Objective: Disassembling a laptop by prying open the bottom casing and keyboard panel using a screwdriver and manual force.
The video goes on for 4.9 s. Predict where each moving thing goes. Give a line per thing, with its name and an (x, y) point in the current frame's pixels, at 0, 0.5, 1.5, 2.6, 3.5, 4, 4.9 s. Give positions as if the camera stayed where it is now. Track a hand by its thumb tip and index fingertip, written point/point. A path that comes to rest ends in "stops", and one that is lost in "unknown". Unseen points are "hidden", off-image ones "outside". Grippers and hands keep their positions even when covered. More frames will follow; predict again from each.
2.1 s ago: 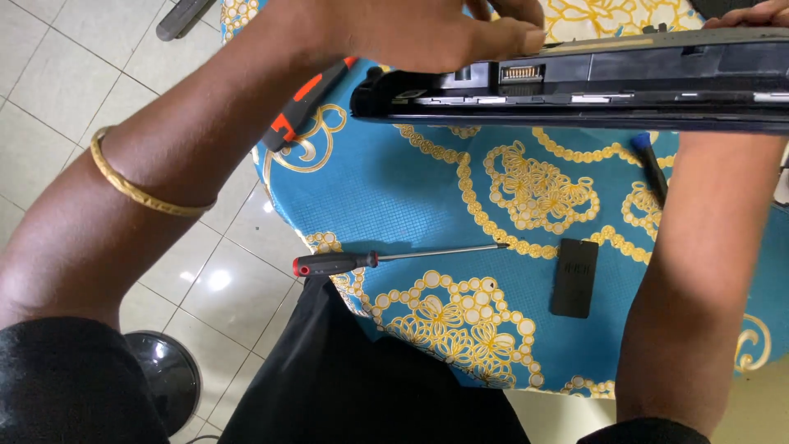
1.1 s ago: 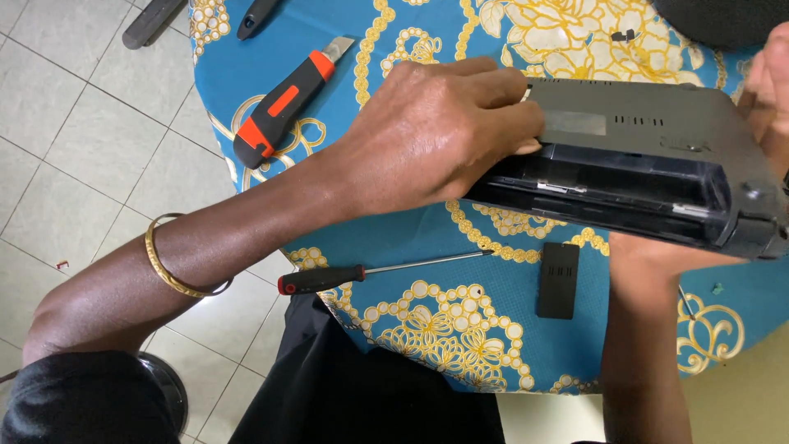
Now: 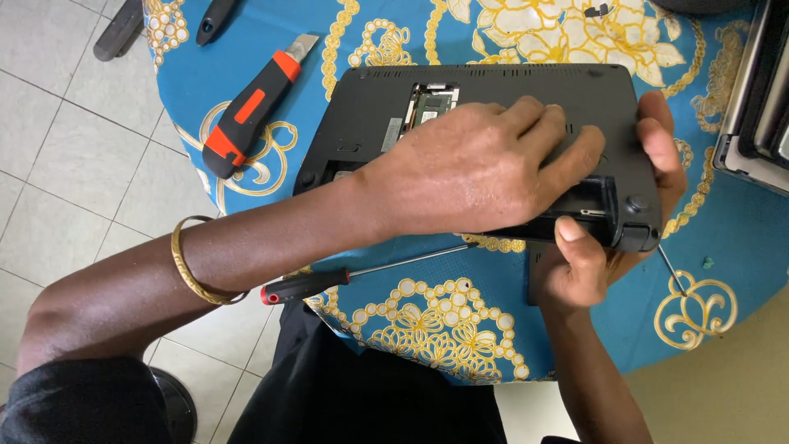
black laptop: (487, 150) (477, 151) (471, 139) (441, 137) (436, 146) (432, 147) (431, 142)
left hand: (556, 145)/(575, 137) (559, 153)/(560, 158) (499, 157)/(519, 128) (465, 103)/(450, 106) (319, 221)/(312, 179) (327, 228)/(305, 165) (338, 230)/(305, 153)
right hand: (569, 227)/(645, 136) (568, 224)/(640, 135) (544, 216)/(627, 111) (495, 213)/(554, 139) (495, 225)/(509, 160) (409, 125)/(400, 120) (454, 145)/(442, 130)

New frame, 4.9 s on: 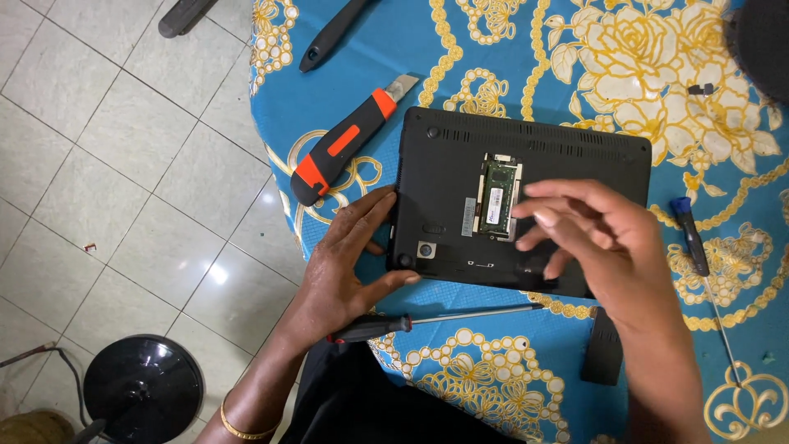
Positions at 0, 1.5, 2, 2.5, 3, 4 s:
black screwdriver with blue cap: (706, 277) (375, 228) (378, 231) (378, 223) stops
left hand: (415, 276)/(394, 195) (331, 260)/(347, 234) (334, 253)/(350, 230) (334, 234)/(350, 219) (333, 233)/(350, 211) (334, 219)/(353, 204)
right hand: (550, 215)/(535, 194) (591, 208)/(614, 170) (552, 193)/(592, 138) stops

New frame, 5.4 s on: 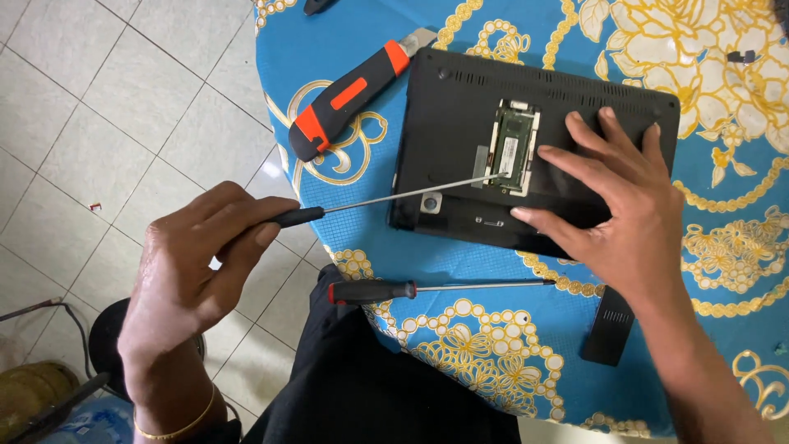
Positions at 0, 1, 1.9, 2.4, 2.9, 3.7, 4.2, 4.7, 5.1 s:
black laptop: (533, 154) (575, 102) (524, 114) (543, 102) (519, 150) stops
black screwdriver with blue cap: (335, 208) (296, 143) (336, 216) (368, 224) (346, 226) (339, 220) stops
left hand: (269, 224)/(294, 204) (204, 180)/(224, 158) (295, 258)/(306, 233) (343, 260)/(342, 231) (327, 256)/(318, 237) (322, 240)/(324, 233) stops
right hand: (516, 213)/(545, 151) (578, 79)/(574, 62) (514, 139)/(536, 111) (521, 150)/(553, 117) (551, 119)/(587, 81) (419, 140)/(432, 114) (424, 137)/(448, 132) (422, 132)/(433, 122) (496, 80)/(508, 59)

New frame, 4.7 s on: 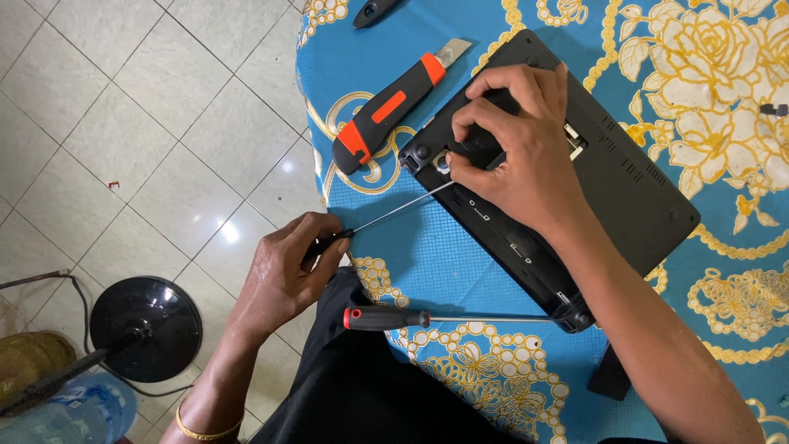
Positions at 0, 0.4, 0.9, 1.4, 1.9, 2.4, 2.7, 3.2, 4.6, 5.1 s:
black laptop: (551, 181) (545, 181) (545, 178) (548, 176) (543, 181) (544, 185) (543, 179) (543, 180) (544, 181) (534, 225)
black screwdriver with blue cap: (362, 227) (363, 228) (367, 228) (357, 225) (366, 204) (389, 192) (365, 208) (291, 227) (293, 180) (384, 136)
left hand: (346, 244)/(342, 238) (344, 247)/(342, 240) (348, 247)/(338, 236) (340, 241)/(336, 234) (338, 210)/(326, 220) (286, 207)/(345, 198) (339, 222)/(328, 220) (272, 246)/(275, 228) (266, 210)/(266, 189) (338, 163)/(317, 155)
right hand: (453, 151)/(465, 143) (533, 110)/(547, 91) (560, 117)/(582, 82) (553, 123)/(577, 82) (537, 128)/(568, 83) (515, 159)/(566, 83) (509, 151)/(571, 80) (511, 148)/(571, 79) (517, 149)/(567, 78) (556, 189)/(577, 134)

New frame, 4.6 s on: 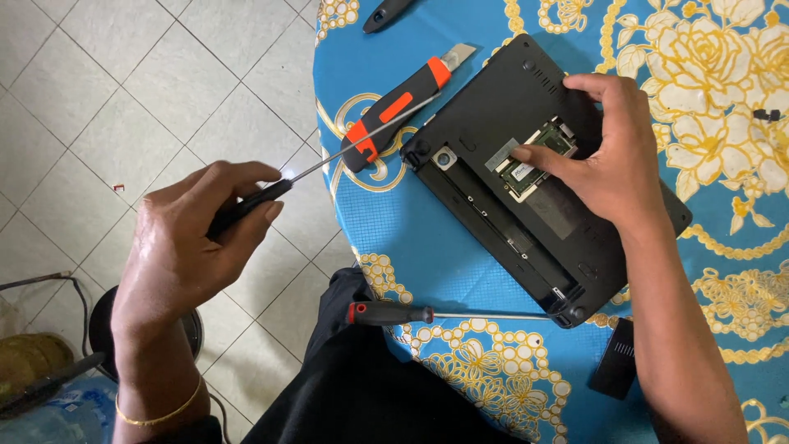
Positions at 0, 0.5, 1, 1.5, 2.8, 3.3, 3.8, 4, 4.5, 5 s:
black laptop: (545, 180) (536, 223) (544, 222) (550, 223) (578, 216) (640, 242) (645, 263) (643, 276) (680, 312) (674, 300)
black screwdriver with blue cap: (303, 174) (393, 129) (421, 102) (453, 118) (505, 40) (459, 129) (476, 121) (483, 119) (546, 124) (543, 128)
left hand: (276, 203)/(277, 183) (349, 153)/(329, 146) (371, 134)/(371, 139) (412, 154)/(411, 141) (422, 148)/(418, 127) (457, 132)/(468, 110) (465, 130)/(476, 111) (465, 129)/(473, 109) (511, 135)/(518, 121) (512, 139)/(520, 125)
right hand: (518, 149)/(567, 81) (556, 188)/(577, 135) (501, 157)/(505, 116) (549, 180)/(548, 138) (708, 299)/outside outside outside outside outside outside

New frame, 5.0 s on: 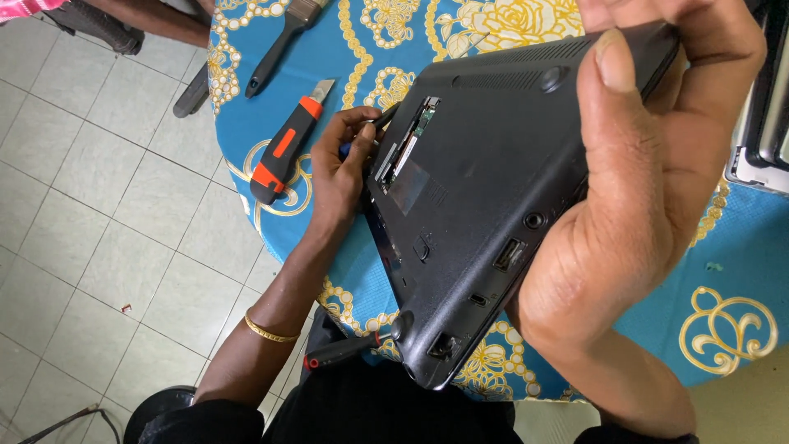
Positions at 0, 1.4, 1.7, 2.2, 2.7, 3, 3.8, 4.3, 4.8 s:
black laptop: (487, 191) (497, 145) (508, 160) (516, 182) (559, 202) (624, 221) (691, 187) (686, 199) (682, 185)
black screwdriver with blue cap: (392, 111) (373, 106) (337, 81) (341, 81) (424, 149) (529, 196) (476, 135) (417, 143) (386, 148)
left hand: (368, 127)/(378, 115) (347, 125)/(359, 113) (292, 133)/(307, 112) (301, 193)/(314, 150) (383, 252)/(400, 209) (461, 288)/(497, 246) (423, 224)/(465, 206) (389, 194)/(411, 186) (469, 322)/(482, 226)
right hand: (583, 69)/(603, 29) outside (710, 73)/(691, 60) (631, 116)/(609, 120) (679, 123)/(632, 136) (733, 158)/(681, 164) (766, 206)/(722, 189) outside/(747, 189) outside

